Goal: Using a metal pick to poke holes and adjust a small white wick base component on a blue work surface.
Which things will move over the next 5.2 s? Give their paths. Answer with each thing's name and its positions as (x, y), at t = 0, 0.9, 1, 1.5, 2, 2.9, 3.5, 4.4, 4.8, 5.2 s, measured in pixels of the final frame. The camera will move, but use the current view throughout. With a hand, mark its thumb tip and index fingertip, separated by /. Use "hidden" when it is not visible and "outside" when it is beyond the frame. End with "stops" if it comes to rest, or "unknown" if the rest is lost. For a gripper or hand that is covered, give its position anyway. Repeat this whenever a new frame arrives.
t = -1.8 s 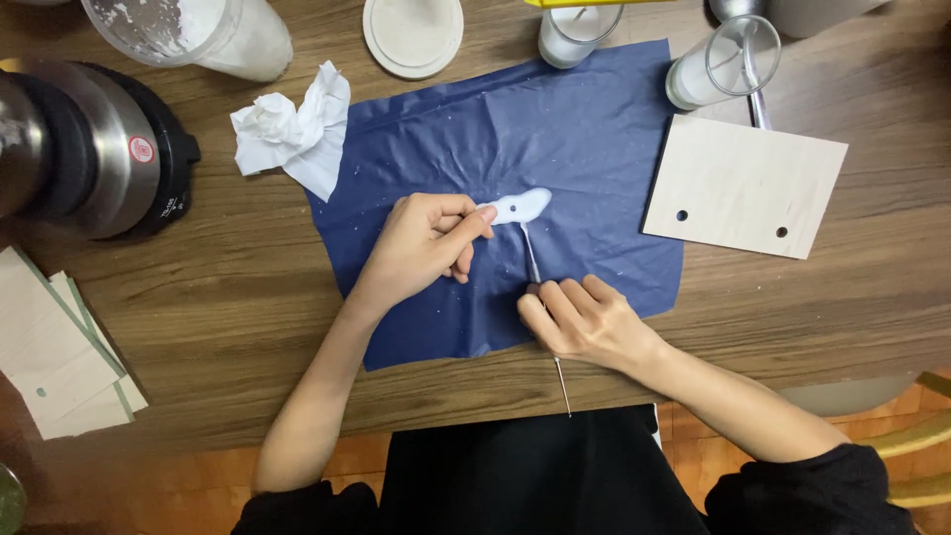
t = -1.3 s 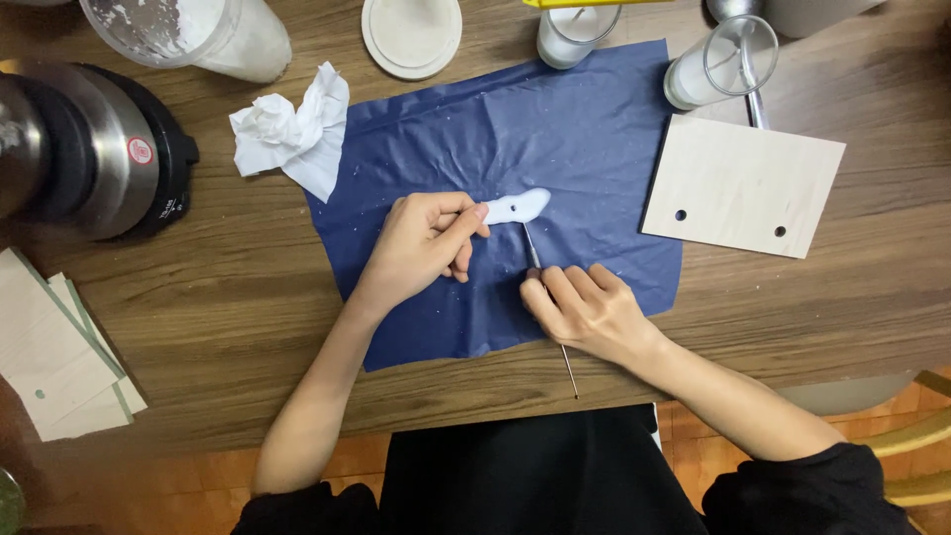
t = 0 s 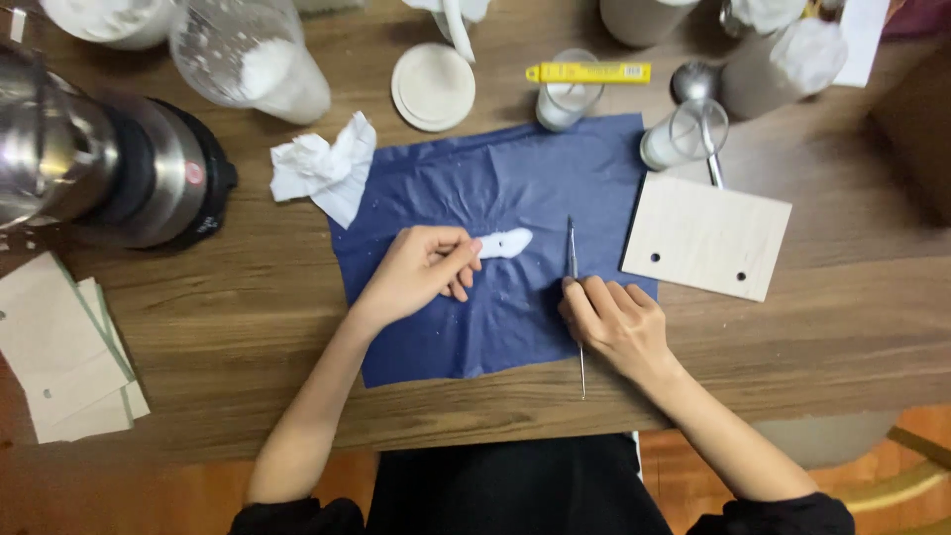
narrow white wax piece with a hole: (499, 244) (481, 255) (471, 246) (489, 258) (644, 189) (694, 126) (702, 122) (700, 125) (710, 112) (673, 120)
left hand: (475, 247)/(481, 271) (454, 260)/(468, 255) (439, 240)/(454, 232) (484, 255)/(491, 238) (617, 186)/(634, 170) (665, 124)/(675, 107) (671, 118)/(682, 108) (669, 122)/(681, 105) (680, 106)/(689, 92) (645, 113)/(669, 96)
right hand: (576, 298)/(576, 294) (490, 293)/(462, 225) (491, 275)/(472, 234) (508, 265)/(501, 250) (658, 194)/(655, 187) (719, 122)/(722, 110) (724, 117)/(729, 106) (721, 121)/(724, 106) (734, 109)/(739, 93) (682, 131)/(674, 105)

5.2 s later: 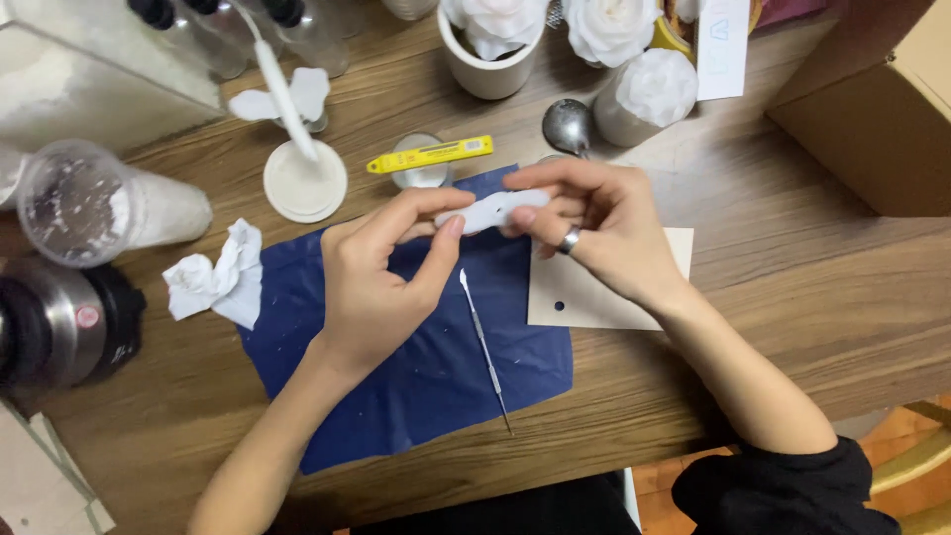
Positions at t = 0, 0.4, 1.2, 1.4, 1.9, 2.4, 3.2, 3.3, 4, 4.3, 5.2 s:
narrow white wax piece with a hole: (493, 211) (397, 306) (387, 328) (390, 325) (387, 326) (391, 324) (390, 328) (384, 328) (353, 323) stops
thin white taper candle: (284, 100) (284, 100) (284, 100) (284, 100) (284, 100) (284, 100) (284, 100) (284, 100) (284, 100) (284, 100) (265, 93)
left hand: (453, 217)/(469, 199) (388, 312)/(397, 290) (375, 333)/(386, 313) (373, 331)/(385, 311) (371, 327)/(385, 309) (376, 328)/(388, 308) (386, 331)/(393, 310) (382, 327)/(391, 308) (353, 321)/(361, 304) (328, 311)/(327, 288) (266, 154)/(302, 176)
right hand: (512, 215)/(505, 185) (417, 306)/(409, 287) (400, 328)/(399, 318) (405, 323)/(403, 313) (404, 326)/(398, 318) (404, 324)/(400, 315) (401, 326)/(399, 317) (396, 323)/(393, 310) (319, 77)/(330, 73) (295, 78)/(309, 87) (304, 73)/(318, 86)

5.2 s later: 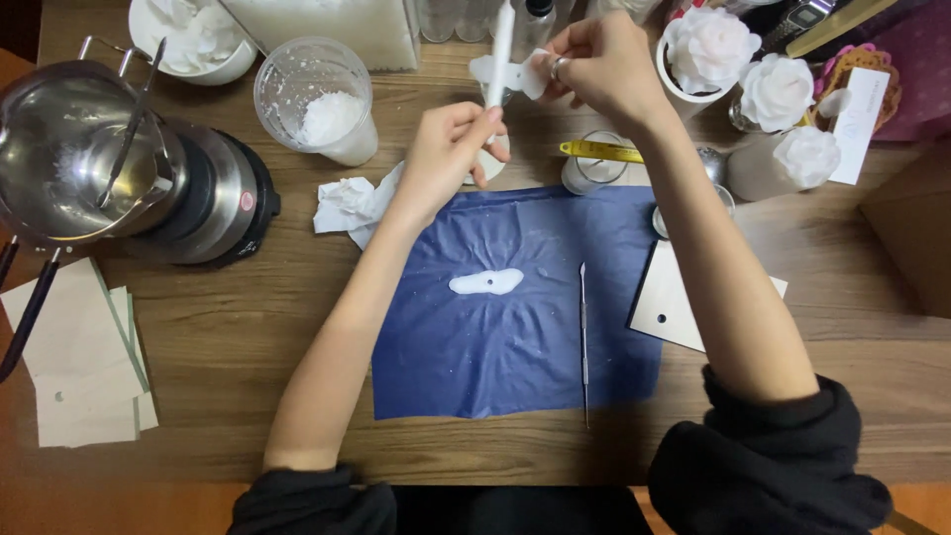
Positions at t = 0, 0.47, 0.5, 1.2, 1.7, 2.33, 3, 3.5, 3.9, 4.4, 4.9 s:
wide scalloped white wax petal piece: (511, 73) (576, 142) (575, 157) (690, 269) (708, 251) (713, 209) stops
thin white taper candle: (498, 62) (441, 135) (437, 136) (608, 202) (676, 169) (691, 131) (686, 133) (690, 138) (702, 138) (705, 144) (444, 128)
left hand: (499, 109)/(505, 138) (467, 193)/(473, 187) (472, 201)/(477, 192) (661, 287)/(619, 256) (694, 242)/(670, 222) (703, 197)/(684, 181) (692, 197)/(680, 179) (693, 202)/(680, 183) (699, 198)/(684, 187) (696, 195)/(677, 187) (443, 155)/(434, 164)
right hand: (537, 57)/(543, 71) (601, 146)/(603, 122) (598, 163)/(598, 134) (709, 268)/(715, 246) (732, 259)/(736, 242) (742, 206)/(743, 194) (748, 201)/(748, 191) (743, 204)/(744, 191) (746, 207)/(741, 197) (755, 201)/(745, 202) (777, 285)/(766, 285)

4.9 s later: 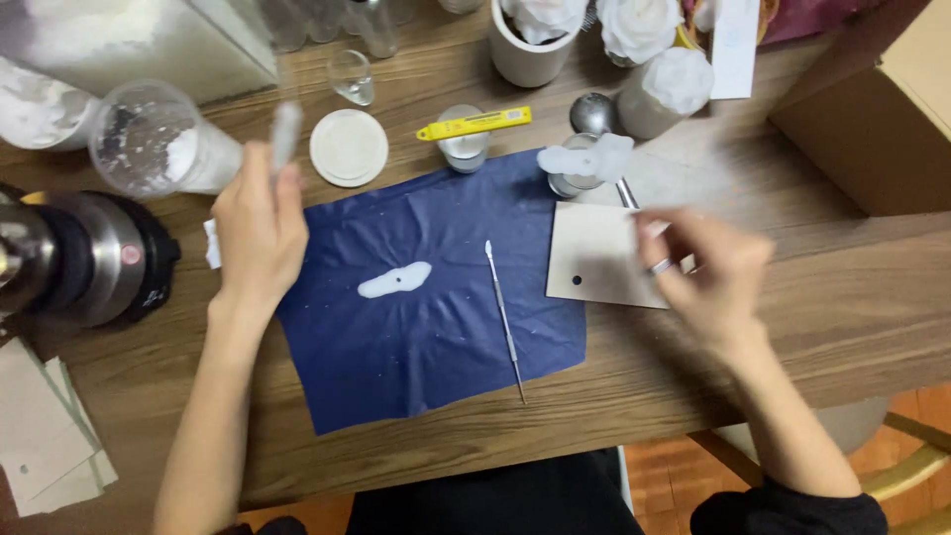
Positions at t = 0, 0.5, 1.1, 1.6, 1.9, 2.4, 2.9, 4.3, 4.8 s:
narrow white wax piece with a hole: (395, 279) (395, 279) (395, 279) (385, 283) (388, 283) (393, 289) (412, 275) stops
thin white taper candle: (282, 141) (343, 65) (337, 72) (316, 79) stops
left hand: (286, 168)/(281, 179) (331, 80)/(323, 68) (334, 88)/(315, 39) (367, 274)/(360, 250) (381, 301)/(372, 285) (389, 296)/(396, 290) (405, 282)/(417, 265) stops
right hand: (645, 226)/(637, 228) (489, 312)/(488, 309) (437, 287)/(439, 269) (411, 294)/(407, 272) (411, 294)/(409, 268) (406, 292)/(408, 283) (432, 279)/(428, 265) (432, 279)/(424, 268) (433, 281)/(425, 272)

